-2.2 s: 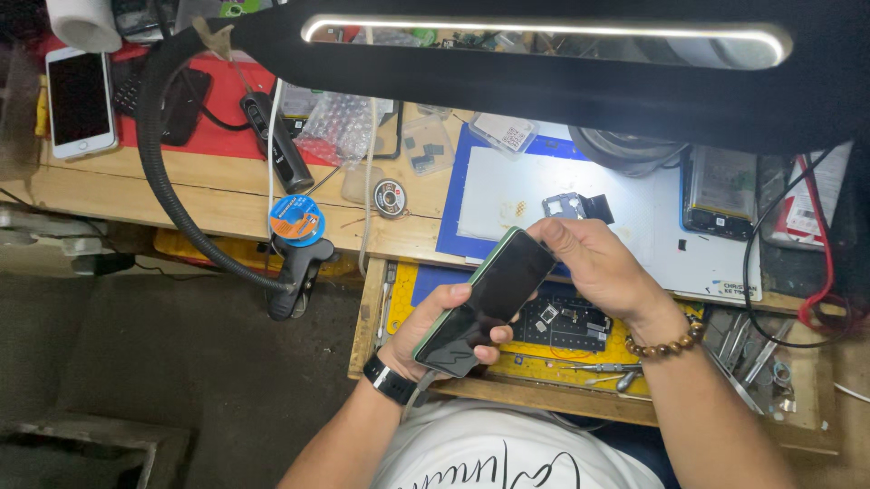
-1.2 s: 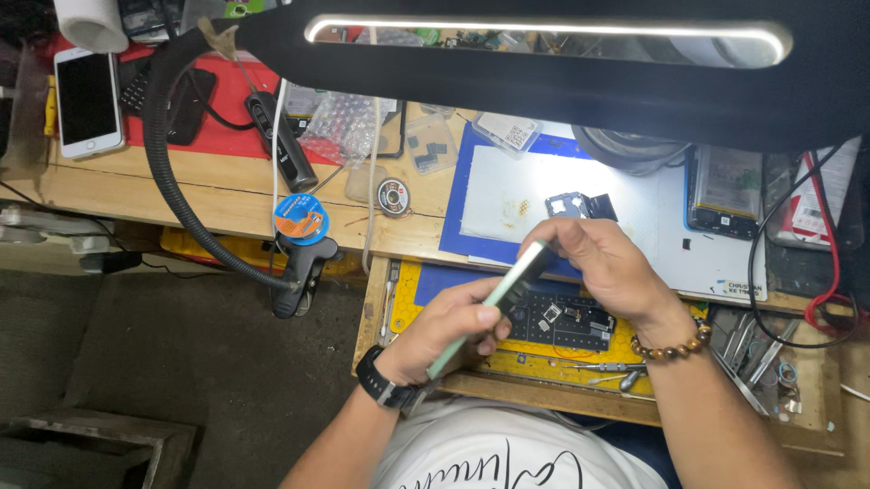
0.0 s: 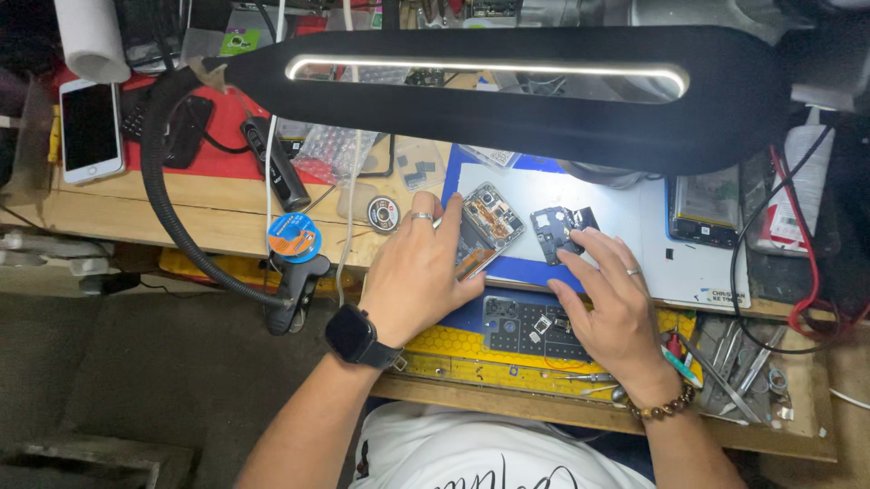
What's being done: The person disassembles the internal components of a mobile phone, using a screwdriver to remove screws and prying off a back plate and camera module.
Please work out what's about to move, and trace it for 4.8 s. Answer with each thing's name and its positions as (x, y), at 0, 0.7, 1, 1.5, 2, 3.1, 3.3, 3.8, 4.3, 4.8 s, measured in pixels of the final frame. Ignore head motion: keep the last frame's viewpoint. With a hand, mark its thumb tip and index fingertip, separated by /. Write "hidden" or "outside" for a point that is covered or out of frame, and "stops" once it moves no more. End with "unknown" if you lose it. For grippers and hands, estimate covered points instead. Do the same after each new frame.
left hand: (477, 280)/(455, 197) (488, 272)/(467, 195) (491, 270)/(470, 196) (483, 264)/(469, 197) (486, 266)/(472, 197) (463, 351)/(464, 343) (475, 352)/(465, 352) (477, 360)/(465, 358) (477, 358)/(465, 358) (460, 345)/(452, 353)
right hand: (553, 284)/(561, 253) (556, 279)/(567, 250) (567, 270)/(585, 250) (568, 286)/(610, 249) (587, 283)/(616, 246) (551, 335)/(550, 310) (539, 335)/(544, 311) (534, 336)/(538, 317) stops

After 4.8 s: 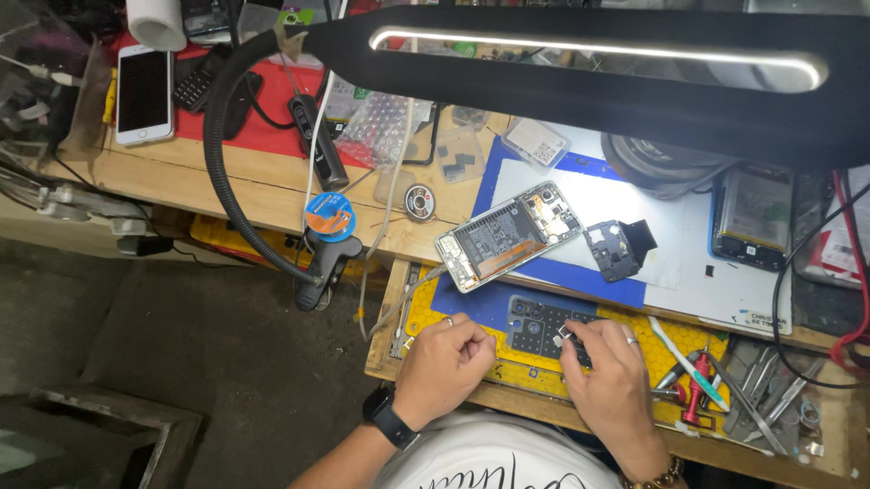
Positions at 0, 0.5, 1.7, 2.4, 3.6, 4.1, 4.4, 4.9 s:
black motherboard cover plate with flap: (616, 250) (616, 250) (616, 250) (633, 242) (548, 316) (545, 321) (551, 311) (554, 312)
left hand: (492, 342)/(483, 350) (511, 357)/(503, 329) (513, 353)/(506, 319) (514, 356)/(506, 316) (524, 318)/(531, 309) (525, 323)/(533, 311) (524, 322)/(532, 301) (535, 328)/(539, 305)
right hand: (566, 344)/(571, 323) (570, 342)/(575, 320) (614, 278)/(652, 253) (635, 278)/(648, 271) (589, 318)/(577, 310) (574, 305)/(568, 305) (580, 305)/(576, 301) (574, 316)/(580, 290)

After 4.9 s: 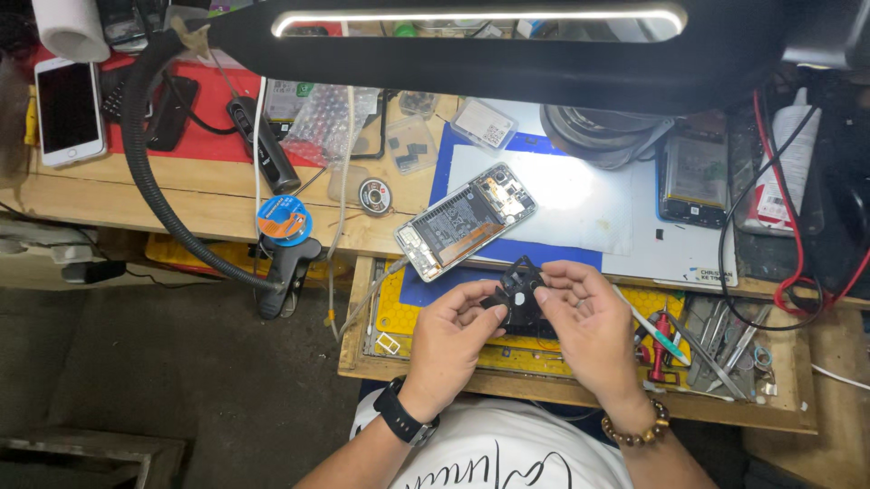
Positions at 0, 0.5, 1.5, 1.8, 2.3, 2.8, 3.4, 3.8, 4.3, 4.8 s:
green smartphone with exposed internals: (465, 221) (465, 221) (465, 221) (465, 221) (465, 221) (475, 213) (486, 242) (478, 316) (478, 351) (482, 348)
black motherboard cover plate with flap: (521, 293) (523, 293) (508, 225) (515, 185) (516, 181) (511, 186) (517, 214) (501, 286) (493, 320) (505, 313)
left hand: (502, 310)/(505, 288) (502, 316)/(503, 295) (490, 230)/(485, 201) (487, 177)/(488, 161) (490, 187)/(490, 173) (496, 253)/(470, 170) (491, 277)/(470, 196) (478, 344)/(459, 267) (496, 386)/(456, 295) (493, 293)/(483, 291)
right hand: (540, 295)/(543, 269) (523, 307)/(537, 271) (534, 254)/(537, 229) (540, 209)/(542, 190) (541, 209)/(540, 187) (543, 220)/(543, 194) (561, 252)/(582, 213) (519, 309)/(515, 275) (527, 307)/(504, 299) (532, 297)/(510, 292)

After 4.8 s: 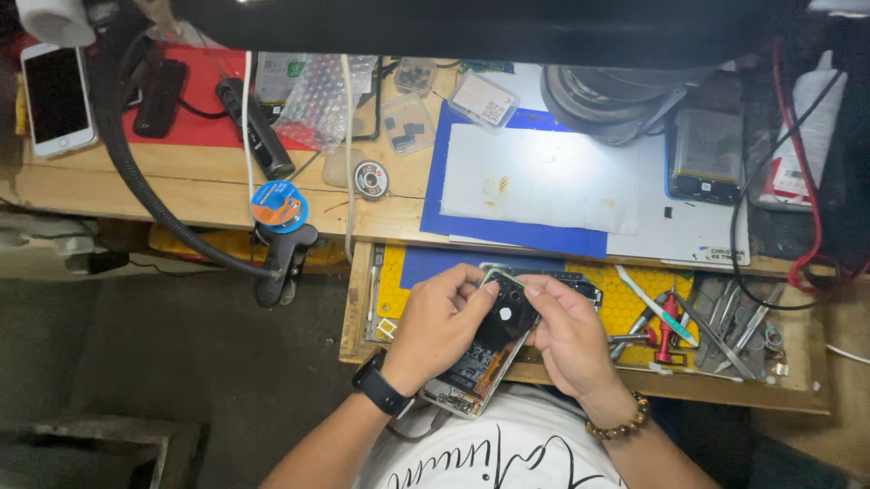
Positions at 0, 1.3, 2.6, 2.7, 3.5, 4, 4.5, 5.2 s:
left hand: (492, 289)/(482, 286) (511, 291)/(502, 291) (491, 291)/(487, 296) (492, 292)/(488, 295) (480, 304)/(484, 298) (468, 290)/(481, 293) (473, 284)/(476, 291) (497, 304)/(488, 290)
right hand: (534, 290)/(512, 285) (535, 285)/(518, 283) (518, 300)/(510, 292) (517, 300)/(511, 294) (519, 294)/(512, 287) stops

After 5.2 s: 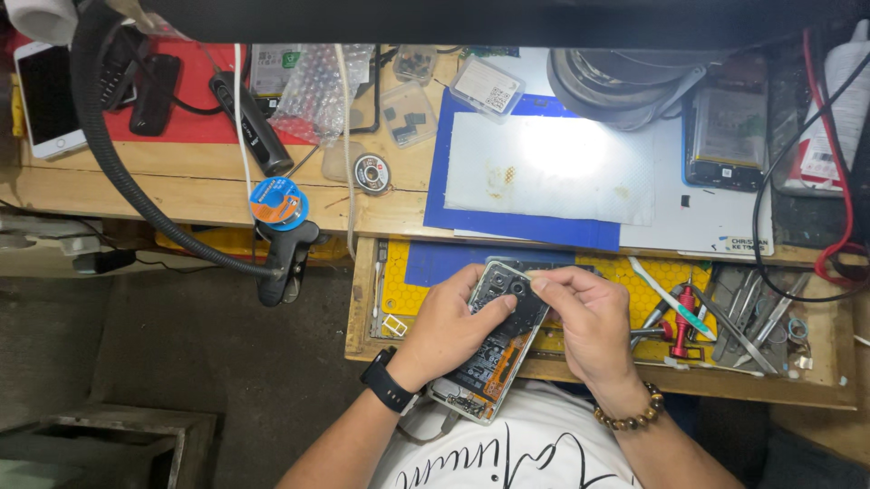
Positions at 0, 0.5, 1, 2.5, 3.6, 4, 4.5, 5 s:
green smartphone with exposed internals: (489, 342) (480, 351) (476, 363) (489, 358) (496, 350) stops
left hand: (513, 297)/(504, 282) (515, 299)/(500, 282) (521, 312)/(525, 305) (522, 314)/(537, 300) (510, 312)/(519, 278) (507, 308)/(515, 275) (486, 298)/(507, 281) (488, 296)/(508, 278)
right hand: (541, 283)/(530, 276) (552, 291)/(535, 273) (550, 329)/(551, 313) (554, 352)/(544, 331) (548, 335)/(533, 317) (547, 325)/(531, 313) stops

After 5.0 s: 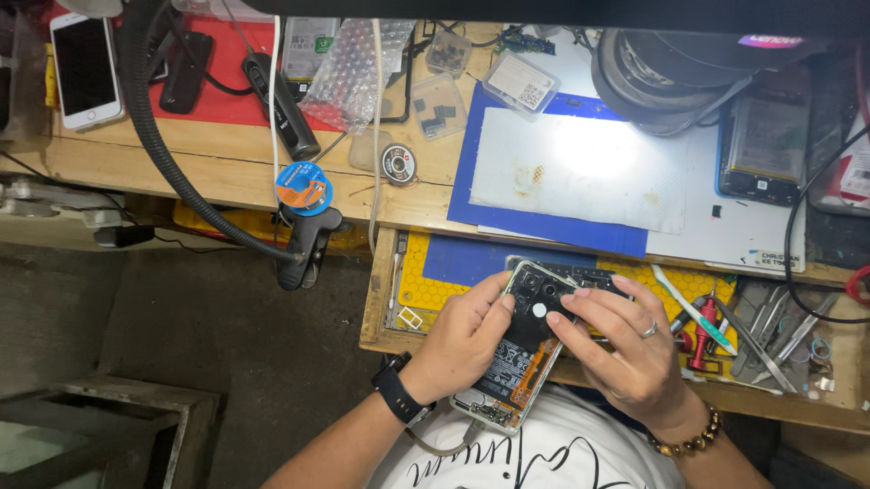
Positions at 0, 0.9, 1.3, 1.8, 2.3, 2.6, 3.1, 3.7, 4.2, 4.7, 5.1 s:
green smartphone with exposed internals: (514, 346) (513, 344) (512, 345) (513, 353) (513, 346) (509, 341) (508, 333) (511, 327) (516, 335) stops
left hand: (512, 296)/(532, 279) (512, 293)/(530, 281) (520, 312)/(527, 283) (517, 305)/(542, 293) (519, 303)/(540, 292) (525, 303)/(535, 290) (512, 299)/(527, 283) (518, 297)/(526, 282) (525, 309)/(527, 288) stops
right hand: (572, 332)/(555, 318) (544, 334)/(546, 317) (549, 315)/(558, 304) (555, 301)/(560, 297) (558, 295)/(561, 292) (557, 295)/(561, 290) (532, 340)/(534, 315) (558, 311)/(576, 272) (548, 315)/(550, 286) (557, 306)/(551, 288) (555, 315)/(552, 291)

